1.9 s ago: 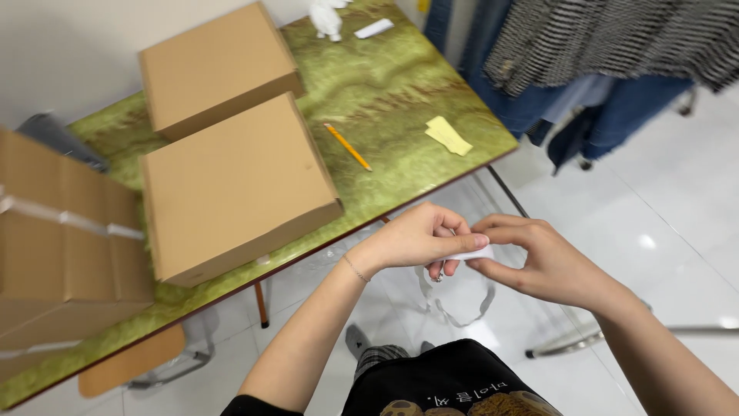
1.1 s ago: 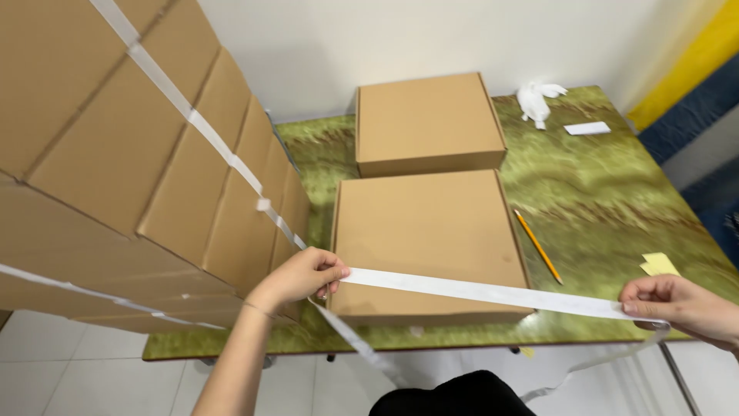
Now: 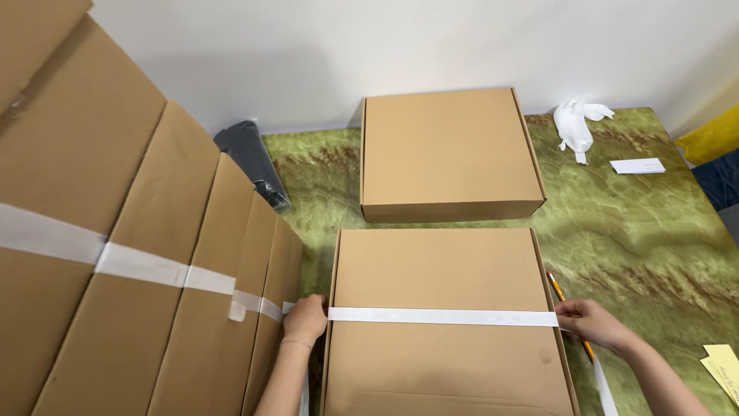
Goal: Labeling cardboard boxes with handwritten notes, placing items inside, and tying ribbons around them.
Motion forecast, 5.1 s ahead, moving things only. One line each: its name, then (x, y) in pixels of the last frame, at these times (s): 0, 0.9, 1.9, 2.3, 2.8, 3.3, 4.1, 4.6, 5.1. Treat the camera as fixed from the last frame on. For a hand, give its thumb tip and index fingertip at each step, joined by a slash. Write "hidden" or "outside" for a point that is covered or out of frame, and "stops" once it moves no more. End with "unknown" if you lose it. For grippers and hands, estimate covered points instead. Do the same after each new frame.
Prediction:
long white ribbon: (442, 317) (452, 303) (589, 411) outside outside (428, 291) (433, 366) (445, 340) (439, 350)
flat brown cardboard box: (443, 324) (454, 318) (446, 375) (453, 364) stops
left hand: (310, 317)/(322, 318) (337, 305)/(341, 288) (317, 364)/(330, 360) (306, 348)/(315, 345) (309, 351)/(298, 320) (411, 343)/(453, 315) outside/(358, 394) outside (416, 391)/(389, 387)
right hand: (553, 320)/(548, 326) (551, 311)/(550, 301) (572, 342)/(558, 329) (581, 336)/(574, 330) (578, 340)/(574, 323) (457, 338)/(451, 305) (547, 278)/(559, 305) (616, 194)/(609, 204) (505, 287)/(490, 268)

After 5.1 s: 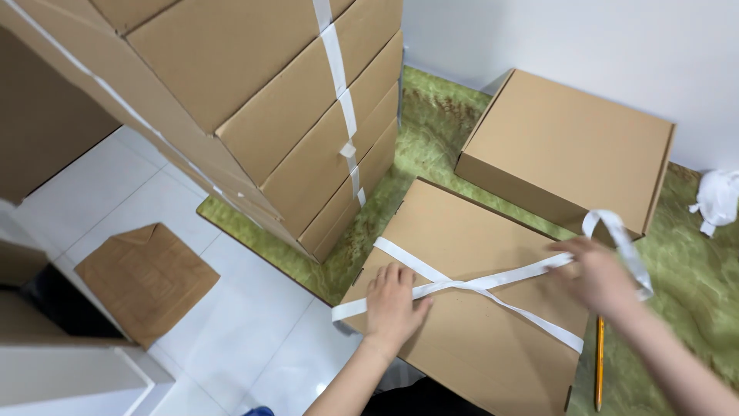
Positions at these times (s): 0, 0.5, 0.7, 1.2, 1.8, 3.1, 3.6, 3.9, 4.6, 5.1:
long white ribbon: (464, 285) (469, 280) (457, 287) (482, 289) (475, 288) (544, 202) (475, 310) (467, 309) (463, 279) (478, 355)
flat brown cardboard box: (476, 295) (476, 295) (476, 295) (476, 295) (476, 295) (526, 212) (475, 307) (468, 317) stops
left hand: (428, 301)/(410, 285) (456, 286)/(434, 291) (426, 290)/(432, 323) (451, 383)/(455, 393) (438, 387)/(442, 393) (366, 291)/(366, 280) (350, 325)/(374, 301) (319, 330)/(328, 310) (458, 259)/(470, 253) (524, 326)/(531, 310)
right hand: (553, 272)/(549, 251) (501, 296)/(511, 288) (519, 274)/(528, 280) (539, 223)/(540, 232) (500, 204)/(498, 208) (646, 168)/(628, 160) (587, 309)/(579, 313) (599, 316)/(611, 315) (429, 298)/(433, 279) (523, 326)/(517, 324)

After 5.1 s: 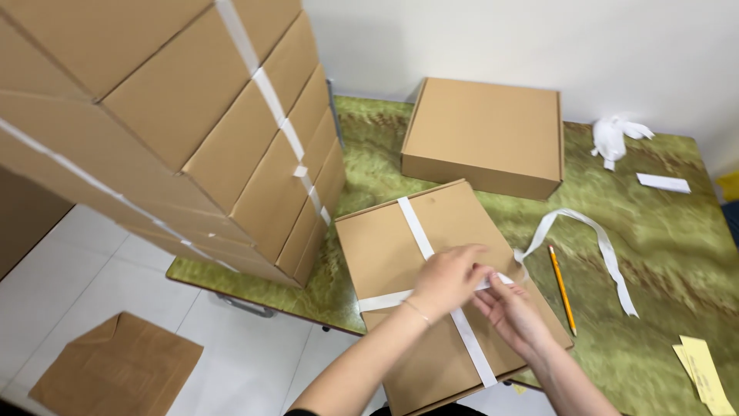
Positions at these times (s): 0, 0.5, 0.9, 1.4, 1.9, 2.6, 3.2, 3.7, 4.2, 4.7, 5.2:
long white ribbon: (460, 312) (449, 300) (464, 305) (440, 312) (446, 292) (443, 278) (443, 282) (438, 283) (440, 285) (453, 278) (459, 283)
left hand: (485, 270)/(488, 257) (423, 299)/(416, 304) (475, 272)/(479, 283) (426, 287)/(428, 298) (445, 276)/(443, 276) (441, 273)/(442, 279) (439, 265)/(440, 257) (483, 299)/(472, 270) (487, 302)/(480, 275) (469, 254)/(483, 265) (461, 293)/(470, 298)
right hand: (489, 276)/(484, 276) (561, 271)/(541, 268) (469, 293)/(456, 296) (480, 289)/(469, 288) (455, 274)/(448, 258) (506, 241)/(505, 237) (584, 226)/(585, 225) (531, 223)/(549, 243) (563, 218)/(561, 223) (494, 214)/(484, 211) (435, 352)/(422, 360)

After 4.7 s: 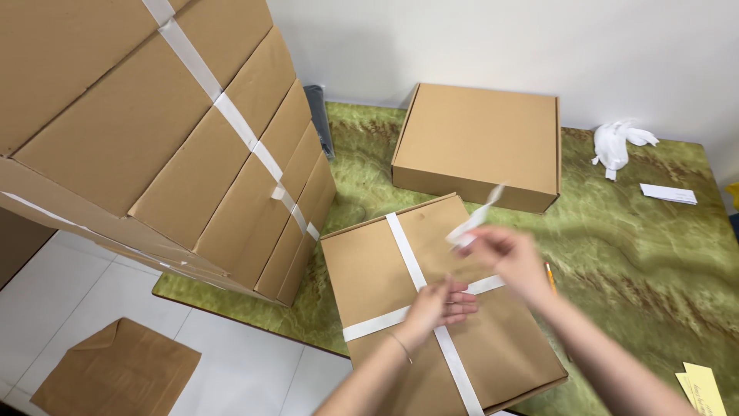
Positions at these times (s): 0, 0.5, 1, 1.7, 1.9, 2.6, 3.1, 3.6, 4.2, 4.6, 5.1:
long white ribbon: (436, 303) (439, 313) (435, 315) (431, 300) (430, 299) (426, 288) (430, 298) (433, 297) (427, 292) (421, 301) (419, 300)
left hand: (450, 281)/(466, 292) (439, 326)/(449, 331) (390, 349)/(389, 362) (403, 323)/(406, 324) (402, 321)/(403, 321) (367, 287)/(364, 288) (293, 341)/(293, 342) (325, 335)/(349, 341) (312, 331)/(315, 338) (378, 236)/(375, 237) (403, 221)/(401, 217)
right hand: (473, 243)/(463, 239) (394, 410)/(384, 413) (468, 309)/(474, 311) (465, 271)/(466, 269) (455, 269)/(461, 266) (450, 262)/(452, 262) (516, 251)/(517, 259) (512, 270)/(511, 289) (532, 251)/(535, 252) (451, 214)/(451, 208) (424, 211)/(426, 204)

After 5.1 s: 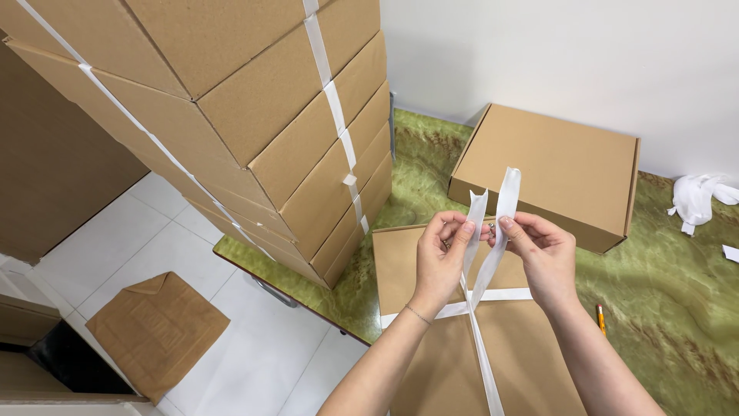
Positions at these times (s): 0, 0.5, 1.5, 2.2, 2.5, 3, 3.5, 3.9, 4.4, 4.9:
long white ribbon: (471, 300) (470, 303) (472, 292) (467, 301) (465, 301) (462, 298) (462, 298) (462, 298) (461, 303) (463, 313)
left hand: (469, 223)/(468, 219) (460, 225)/(457, 222) (477, 278)/(492, 269) (361, 315)/(373, 327) (339, 314)/(348, 327) (380, 327)/(372, 341) (389, 322)/(400, 344) (389, 321)/(394, 344) (425, 305)/(426, 289) (453, 309)/(451, 309)
right hand: (493, 216)/(496, 211) (498, 222)/(498, 217) (490, 281)/(495, 288) (577, 287)/(568, 291) (583, 293)/(580, 300) (550, 287)/(545, 301) (537, 281)/(533, 303) (546, 294)/(544, 317) (529, 313)/(529, 306) (488, 329)/(490, 328)

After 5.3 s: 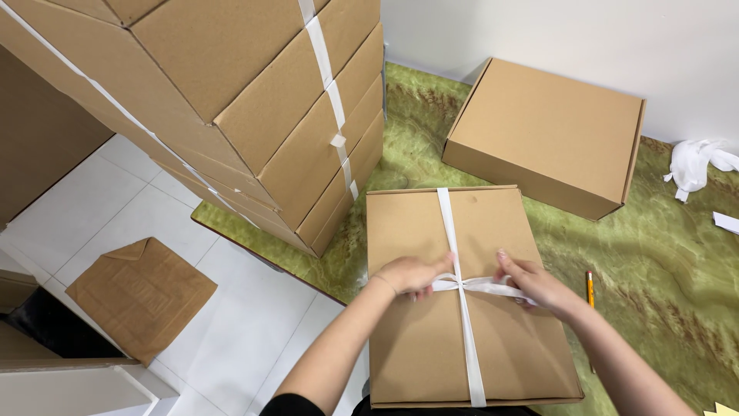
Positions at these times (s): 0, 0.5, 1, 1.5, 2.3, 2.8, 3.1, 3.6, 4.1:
long white ribbon: (460, 284) (462, 284) (462, 285) (465, 270) (462, 276) (456, 281) (456, 280) (458, 279) (458, 285)
left hand: (455, 261)/(433, 291) (451, 262)/(449, 274) (459, 253)/(460, 255) (468, 259)/(472, 251) (467, 275)/(451, 259) (448, 272)/(456, 262) (451, 277)/(456, 264) (450, 263)/(455, 258) (430, 278)/(429, 266)
right hand: (495, 257)/(495, 280) (491, 287)/(493, 298) (491, 302)/(492, 305) (478, 259)/(476, 252) (462, 264)/(465, 255) (463, 280)/(460, 280) (467, 277)/(463, 275) (471, 280)/(464, 277) (495, 299)/(498, 278)

